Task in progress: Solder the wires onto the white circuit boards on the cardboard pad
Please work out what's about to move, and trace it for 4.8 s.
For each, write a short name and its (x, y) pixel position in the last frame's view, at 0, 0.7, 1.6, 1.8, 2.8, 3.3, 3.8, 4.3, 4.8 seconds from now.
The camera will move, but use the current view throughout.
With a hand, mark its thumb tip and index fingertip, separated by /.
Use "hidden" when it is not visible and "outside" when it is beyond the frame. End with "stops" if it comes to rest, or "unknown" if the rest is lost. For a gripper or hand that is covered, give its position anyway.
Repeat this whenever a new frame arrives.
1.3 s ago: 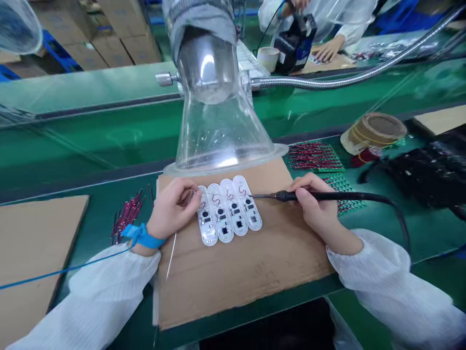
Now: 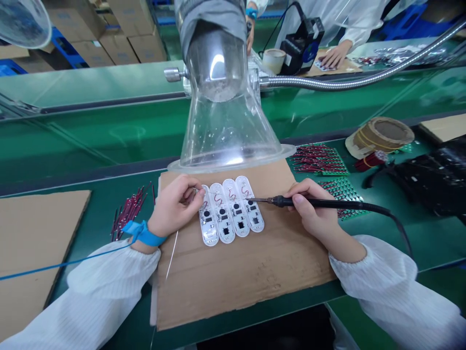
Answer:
black soldering iron: (295, 202) (297, 200) (289, 201) (280, 203) (287, 194) (268, 205) (266, 206) (262, 207) (262, 210)
left hand: (200, 188)/(200, 192) (195, 186)/(195, 189) (197, 187)/(197, 192) (197, 187)/(197, 191) (188, 185)/(186, 191) (194, 189)/(194, 195) (196, 192)/(198, 195) (193, 190)/(194, 196) (197, 194)/(200, 197)
right hand: (292, 193)/(288, 199) (297, 193)/(290, 198) (287, 195)/(282, 199) (278, 198)/(274, 201) (284, 183)/(281, 195) (265, 198)/(262, 202) (262, 200)/(260, 204) (258, 199)/(257, 206) (253, 206)/(255, 211)

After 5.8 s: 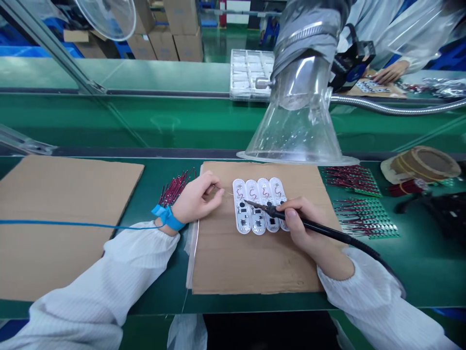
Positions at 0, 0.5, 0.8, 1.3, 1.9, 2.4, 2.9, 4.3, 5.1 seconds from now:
black soldering iron: (287, 216) (284, 217) (289, 213) (281, 215) (282, 217) (320, 208) (316, 244) (350, 262) (352, 260)
thin silver solder wire: (199, 224) (199, 224) (198, 223) (199, 226) (197, 223) (198, 231) (270, 244) (214, 234) (213, 234)
left hand: (219, 189)/(217, 192) (222, 191)/(220, 195) (218, 190)/(217, 193) (222, 192)/(220, 196) (218, 189)/(216, 192) (226, 196)/(226, 198) (255, 235)/(250, 241) (239, 201)/(237, 204) (239, 201)/(238, 203)
right hand: (283, 209)/(277, 213) (281, 208)/(275, 215) (286, 207)/(281, 210) (276, 207)/(272, 214) (277, 210)/(273, 216) (318, 208)/(305, 201) (304, 247)/(301, 259) (340, 253)/(335, 249) (343, 254)/(340, 250)

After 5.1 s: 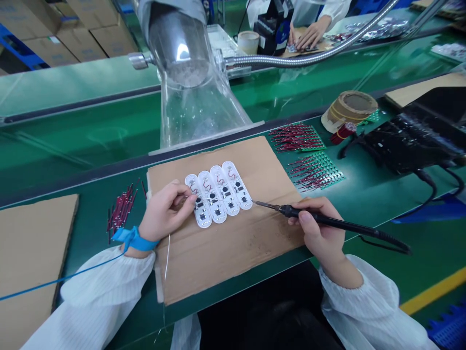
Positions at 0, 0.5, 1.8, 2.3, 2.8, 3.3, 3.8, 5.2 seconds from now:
black soldering iron: (303, 214) (300, 215) (296, 214) (287, 218) (283, 219) (281, 220) (285, 218) (272, 221)
right hand: (295, 211)/(293, 208) (291, 212)/(290, 209) (292, 211)/(289, 208) (279, 214)/(277, 212) (275, 216)/(272, 214) (273, 217)/(271, 214) (278, 217)/(276, 214) (267, 218)/(264, 216)

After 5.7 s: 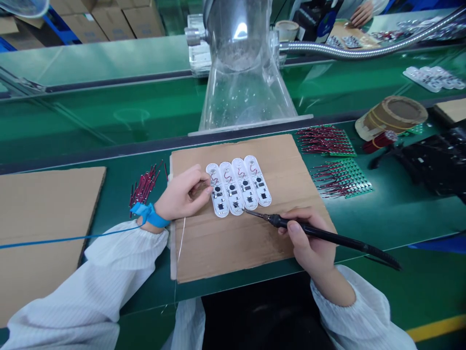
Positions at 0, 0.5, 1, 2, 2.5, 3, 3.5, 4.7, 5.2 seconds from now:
black soldering iron: (290, 224) (290, 224) (286, 225) (275, 223) (273, 223) (271, 222) (269, 223) (266, 224) (276, 220)
left hand: (210, 187)/(208, 189) (210, 188)/(208, 189) (210, 188)/(208, 190) (198, 182)/(195, 184) (205, 188)/(204, 189) (204, 188)/(204, 191) stops
right hand: (285, 221)/(282, 218) (284, 222)/(281, 219) (279, 223)/(276, 217) (268, 221)/(266, 214) (266, 221)/(264, 217) (264, 220)/(262, 216) (261, 221)/(259, 217) (257, 225)/(256, 218) (271, 219)/(267, 214)

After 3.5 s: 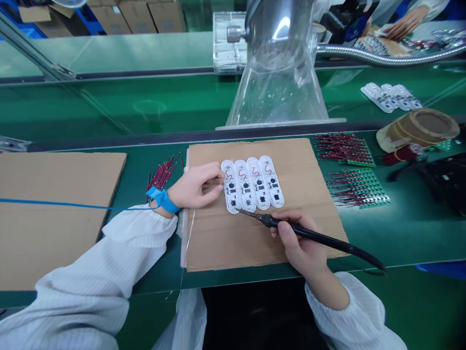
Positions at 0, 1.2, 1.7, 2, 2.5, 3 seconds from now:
black soldering iron: (282, 226) (279, 226) (292, 223) outside (404, 224) (351, 237)
thin silver solder wire: (194, 213) (194, 214) (195, 212) (213, 175) (202, 179) hidden
left hand: (219, 186)/(219, 188) (220, 187)/(219, 189) (221, 187)/(219, 188) (221, 180)/(219, 181) (204, 175)/(199, 176) (185, 188)/(194, 194)
right hand: (275, 223)/(272, 218) (271, 226)/(269, 219) (287, 221)/(282, 216) outside/(456, 167) (394, 214)/(385, 194) (327, 232)/(338, 212)

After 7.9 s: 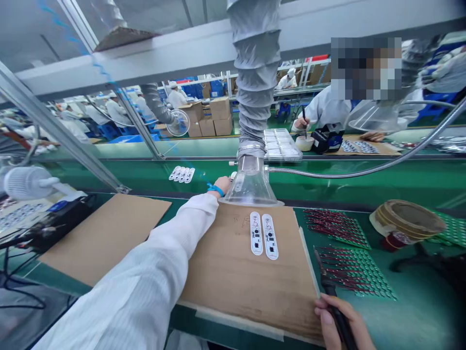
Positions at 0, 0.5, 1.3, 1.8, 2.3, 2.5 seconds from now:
black soldering iron: hidden hidden (304, 257) (276, 241) (282, 252) (269, 256)
white oval circuit board: hidden (232, 179) (233, 226) (245, 237) stops
white oval circuit board: hidden hidden (224, 216) (235, 237) (233, 235) (234, 232)
left hand: (235, 187)/(231, 182) (231, 186)/(227, 181) (223, 223)/(216, 223) (240, 244)/(228, 242) (239, 248)/(234, 255) (251, 263)/(249, 276)

